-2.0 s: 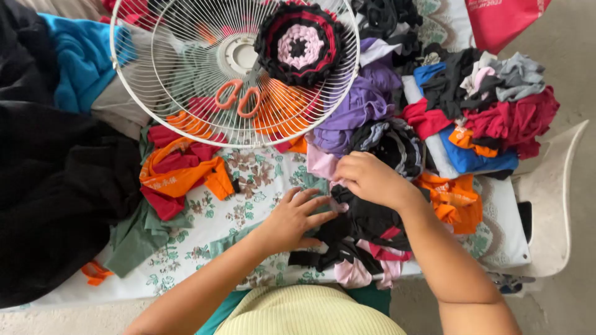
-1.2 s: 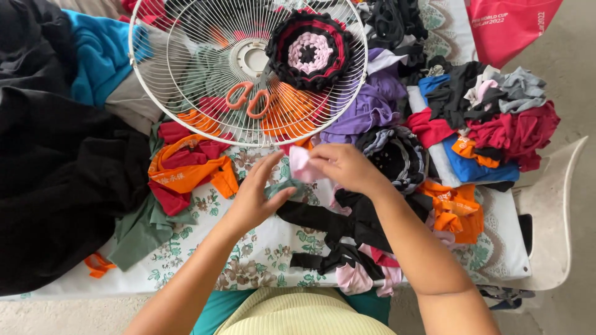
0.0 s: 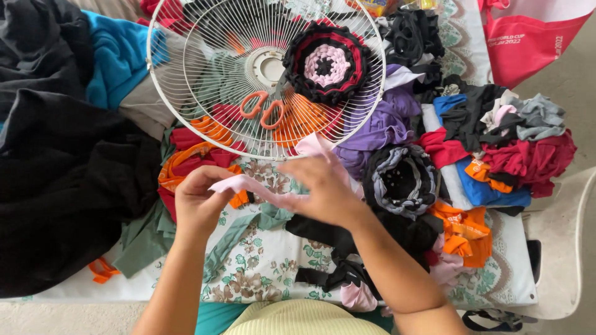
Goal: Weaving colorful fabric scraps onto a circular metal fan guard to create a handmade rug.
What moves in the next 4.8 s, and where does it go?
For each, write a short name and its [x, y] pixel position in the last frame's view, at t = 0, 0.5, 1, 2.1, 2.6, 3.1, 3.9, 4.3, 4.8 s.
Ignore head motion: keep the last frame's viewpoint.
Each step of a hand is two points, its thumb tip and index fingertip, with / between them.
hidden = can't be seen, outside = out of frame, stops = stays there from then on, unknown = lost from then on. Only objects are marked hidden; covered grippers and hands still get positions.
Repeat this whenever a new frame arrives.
long pink fabric strip: [270, 195] [270, 197] [291, 178] [224, 161] [290, 188] [259, 224] [274, 211] [283, 181] [321, 186]
left hand: [237, 188]/[232, 175] [221, 168]/[232, 173] [269, 163]/[267, 170] [111, 144]/[113, 131] [290, 191]/[293, 186] [263, 202]/[266, 204] [270, 176]/[283, 166] [248, 185]/[280, 206] [326, 167]/[343, 142]
right hand: [272, 205]/[275, 168] [314, 187]/[302, 183] [285, 169]/[278, 147] [302, 194]/[293, 191] [285, 170]/[275, 154] [342, 159]/[340, 153] [299, 211]/[279, 195] [297, 159]/[290, 147] [328, 164]/[323, 145]

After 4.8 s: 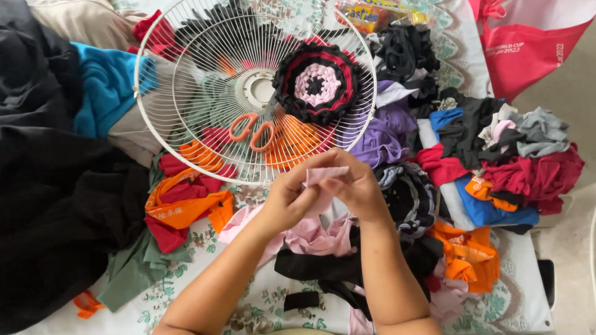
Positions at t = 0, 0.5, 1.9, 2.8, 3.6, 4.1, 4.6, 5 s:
long pink fabric strip: [312, 207] [311, 196] [308, 203] [307, 206] [308, 204] [308, 207] [273, 197] [247, 209]
left hand: [316, 186]/[333, 160] [310, 170]/[312, 164] [312, 181]/[314, 174] [309, 167]/[310, 168] [316, 175]/[316, 169] [318, 178]/[317, 171] [205, 135]/[204, 137] [249, 156]/[244, 146]
right hand: [318, 183]/[313, 162] [323, 169]/[331, 165] [319, 172]/[320, 165] [309, 173]/[312, 170] [322, 174]/[315, 172] [310, 182]/[313, 176] [290, 199]/[287, 186] [252, 134]/[245, 126]

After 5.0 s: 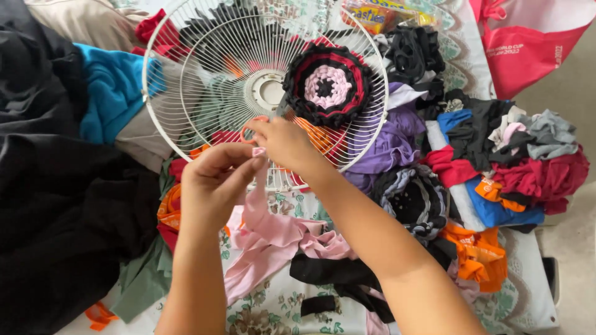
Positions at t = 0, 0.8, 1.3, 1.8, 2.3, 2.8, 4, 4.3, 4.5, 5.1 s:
orange-handled scissors: [271, 120] [310, 147] [358, 155] [349, 158] [314, 179] [317, 180] [313, 183] [317, 183] stops
long pink fabric strip: [259, 219] [266, 217] [305, 230] [309, 230] [273, 218] stops
left hand: [259, 164]/[254, 154] [285, 162]/[281, 155] [319, 187]/[319, 180] [319, 190]/[321, 185] [279, 153]/[276, 151] [277, 153]/[275, 152] [275, 155]/[271, 154] [275, 155]/[271, 154] [275, 154]/[271, 154] [279, 157]/[275, 158]
right hand: [257, 139]/[250, 130] [319, 186]/[310, 137] [335, 187]/[353, 139] [322, 186]/[340, 145] [314, 219]/[318, 169] [315, 213]/[315, 174] [305, 214]/[306, 178] [310, 215]/[313, 179] stops

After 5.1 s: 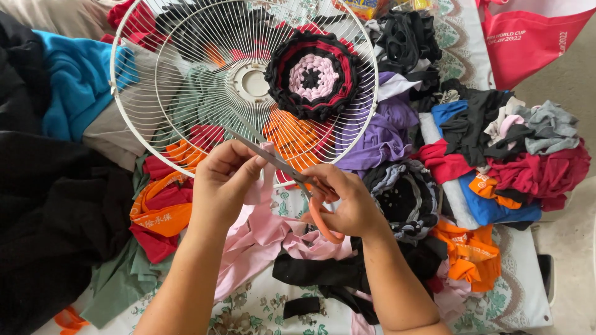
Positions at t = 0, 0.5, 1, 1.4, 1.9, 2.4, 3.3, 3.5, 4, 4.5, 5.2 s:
orange-handled scissors: [304, 182] [325, 162] [307, 132] stops
long pink fabric strip: [261, 220] [260, 219] [272, 219] [278, 201] [301, 209] [299, 202] [298, 227] [297, 226] [294, 224] [301, 229] [300, 230]
left hand: [266, 155]/[261, 157] [261, 155]/[259, 152] [272, 155]/[274, 152] [273, 157]/[273, 154] [296, 182]/[312, 188] [304, 180]/[299, 179] [314, 184]/[312, 170] [312, 181]/[313, 173] [315, 187]/[317, 179] [323, 197]/[322, 187] [320, 186]/[320, 189]
right hand: [298, 216]/[303, 176] [328, 189]/[327, 146] [306, 206]/[299, 210] [305, 209]/[304, 204] [320, 190]/[326, 178] [320, 188]/[327, 173] [327, 185]/[316, 174] [329, 182]/[322, 169] [321, 182]/[322, 176] [327, 191]/[332, 185] [318, 191]/[322, 181]

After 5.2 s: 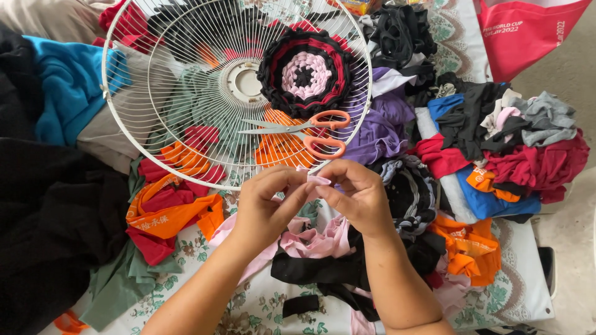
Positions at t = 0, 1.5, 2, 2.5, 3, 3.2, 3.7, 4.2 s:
orange-handled scissors: [302, 129] [307, 129] [325, 198] [320, 202] [320, 202] [317, 203] [318, 202] [325, 134]
long pink fabric strip: [296, 228] [276, 215] [268, 211] [270, 214] [270, 215] [269, 215] [270, 214] [274, 220]
left hand: [315, 184]/[315, 187] [277, 169]/[282, 161] [266, 158]/[268, 155] [277, 156]/[278, 154] [282, 157]/[281, 155] [280, 158]/[279, 156] [277, 159]/[278, 158] [296, 177]/[293, 171]
right hand: [314, 189]/[318, 179] [320, 143]/[316, 118] [327, 238]/[312, 177] [319, 244]/[310, 189] [320, 234]/[310, 191] [319, 233]/[309, 192] [317, 231]/[310, 193] [331, 156]/[333, 126]

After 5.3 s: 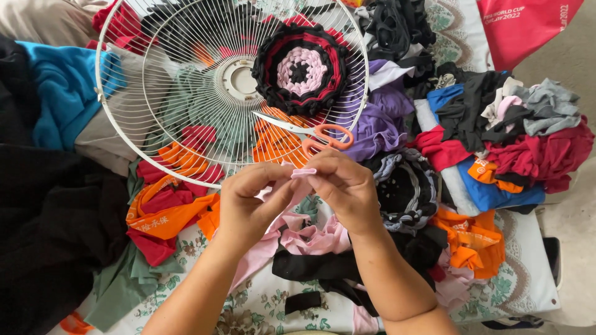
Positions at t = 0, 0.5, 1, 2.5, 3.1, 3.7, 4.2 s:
orange-handled scissors: [309, 133] [309, 133] [309, 133] [309, 133] [309, 133] [314, 125] [300, 183]
long pink fabric strip: [284, 219] [283, 222] [290, 226] [290, 226] [279, 213] [254, 215] [255, 220]
left hand: [299, 183]/[297, 177] [295, 177]/[291, 175] [294, 172]/[295, 175] [299, 184]/[298, 173] [288, 174]/[289, 170] [260, 159]/[260, 154] [253, 156]/[256, 155]
right hand: [307, 174]/[302, 171] [300, 176]/[308, 169] [294, 182]/[300, 177] [301, 175]/[302, 170] [293, 198]/[290, 188] [320, 139]/[318, 119] [305, 203]/[300, 171]

